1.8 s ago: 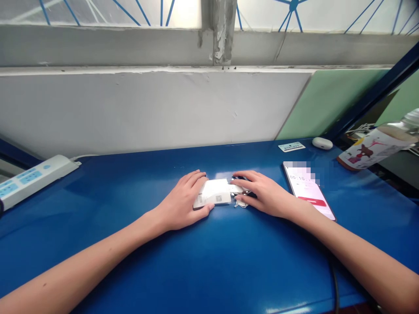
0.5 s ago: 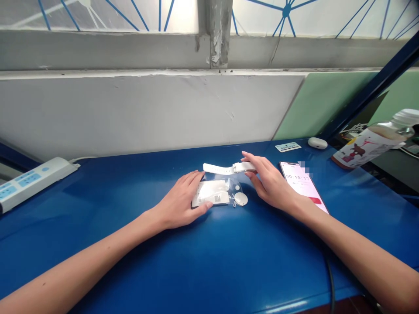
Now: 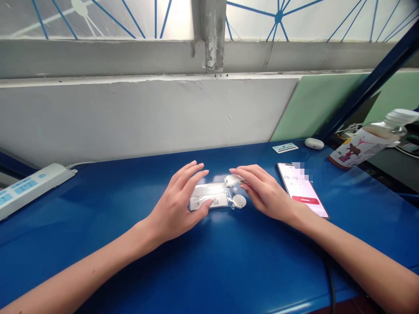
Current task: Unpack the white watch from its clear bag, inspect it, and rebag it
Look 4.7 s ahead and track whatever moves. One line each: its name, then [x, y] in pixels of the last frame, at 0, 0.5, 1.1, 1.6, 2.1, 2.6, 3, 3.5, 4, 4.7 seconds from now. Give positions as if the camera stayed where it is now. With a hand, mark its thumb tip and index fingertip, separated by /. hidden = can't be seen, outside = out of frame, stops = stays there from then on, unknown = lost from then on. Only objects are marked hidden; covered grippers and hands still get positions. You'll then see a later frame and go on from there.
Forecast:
white wristwatch: [230, 181] [223, 164] [204, 177] [209, 174] [212, 172] [211, 169] [211, 173] [217, 158] [204, 173] [210, 180]
left hand: [207, 198]/[210, 175] [212, 200]/[225, 197] [220, 191]/[236, 203] [217, 188]/[231, 202] [220, 188]/[228, 195] [219, 192]/[231, 195] [224, 204]/[233, 200] [220, 203]/[228, 186] [216, 191]/[224, 194] [222, 192]/[228, 202]
right hand: [243, 186]/[230, 171] [209, 172]/[218, 167] [204, 155]/[184, 167] [207, 155]/[189, 163] [215, 154]/[194, 159] [207, 152]/[201, 159] [205, 163]/[192, 160] [218, 142]/[209, 142] [197, 166]/[198, 165] [211, 145]/[188, 162]

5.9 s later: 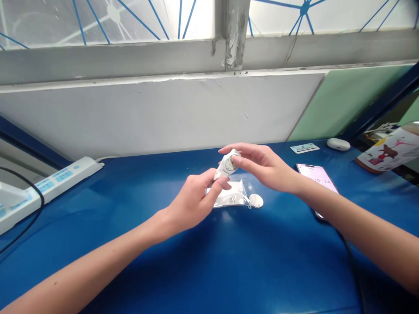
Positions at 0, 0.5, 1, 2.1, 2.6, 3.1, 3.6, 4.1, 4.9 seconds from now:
white wristwatch: [228, 165] [237, 191] [249, 182] [248, 188] [245, 188] hidden hidden hidden hidden
left hand: [226, 178]/[229, 188] [237, 203]/[236, 194] [229, 205]/[227, 183] [229, 204]/[228, 183] [230, 204]/[229, 183] [229, 204]/[228, 184] [231, 211]/[231, 182] [229, 207]/[230, 182] [229, 206]/[231, 183]
right hand: [234, 159]/[220, 156] [259, 198]/[244, 192] [267, 184]/[257, 180] [257, 192]/[249, 183] [254, 190]/[248, 179] [255, 200]/[243, 181] [254, 196]/[246, 180] [252, 205]/[241, 190] [249, 205]/[236, 191]

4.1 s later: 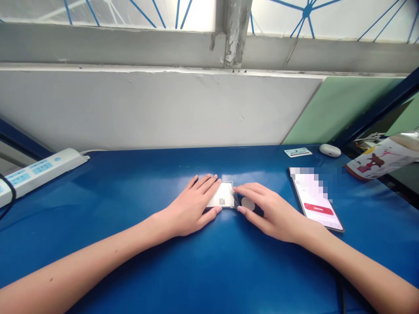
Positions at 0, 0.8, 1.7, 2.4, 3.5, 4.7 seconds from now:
right hand: [242, 209]/[233, 192] [240, 207]/[228, 193] [234, 211]/[229, 193] [239, 208]/[229, 195] [234, 214]/[228, 201] [243, 194]/[233, 186]

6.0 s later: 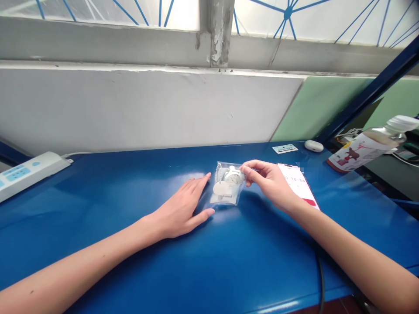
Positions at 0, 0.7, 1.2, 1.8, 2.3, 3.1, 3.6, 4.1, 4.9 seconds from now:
white wristwatch: [232, 179] [225, 196] [224, 195] [224, 194] [223, 189] [221, 191] [220, 190] [219, 190] [218, 186]
clear plastic bag with label and round tag: [227, 184] [226, 204] [224, 200] [224, 200] [223, 194] [221, 197] [220, 196] [220, 196] [217, 191]
left hand: [211, 210]/[211, 176] [211, 214]/[214, 185] [205, 198]/[213, 196] [201, 194]/[194, 198] [204, 196]/[206, 185] [213, 219]/[211, 180] [212, 216]/[211, 179] [211, 217]/[211, 180] [203, 199]/[207, 178]
right hand: [242, 168]/[240, 174] [232, 198]/[225, 179] [230, 216]/[222, 180] [230, 216]/[223, 179] [230, 208]/[226, 177] [233, 218]/[226, 175] [232, 218]/[225, 172] unknown

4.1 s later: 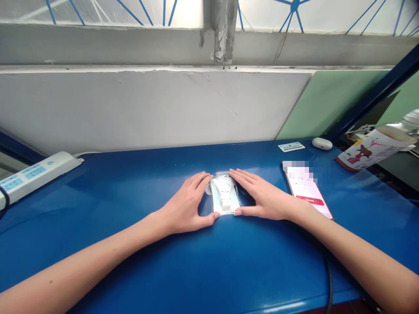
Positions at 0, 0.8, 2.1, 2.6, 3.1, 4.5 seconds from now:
left hand: [216, 215]/[216, 179] [208, 197]/[212, 177] [217, 210]/[211, 181] [216, 211]/[211, 180] [216, 211]/[211, 180] [212, 200]/[213, 183]

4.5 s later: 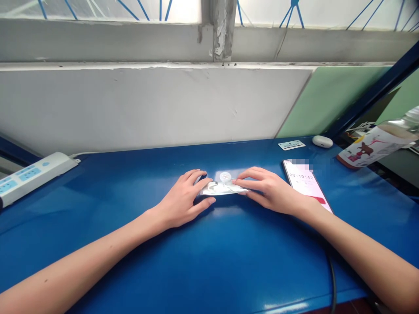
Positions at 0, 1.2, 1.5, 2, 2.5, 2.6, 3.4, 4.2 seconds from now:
clear plastic bag with label and round tag: [223, 188] [222, 193] stops
left hand: [212, 199]/[213, 182] [217, 211]/[213, 182] [218, 213]/[212, 182] [219, 213]/[212, 182] [216, 211]/[216, 182] [216, 211]/[216, 183] [213, 209]/[215, 182] [213, 208]/[216, 184]
right hand: [244, 192]/[230, 186] [239, 208]/[232, 175] [238, 206]/[232, 175] [239, 205]/[233, 176] [239, 206]/[227, 181] [239, 206]/[227, 181] [233, 197]/[222, 183] [243, 190]/[224, 179]

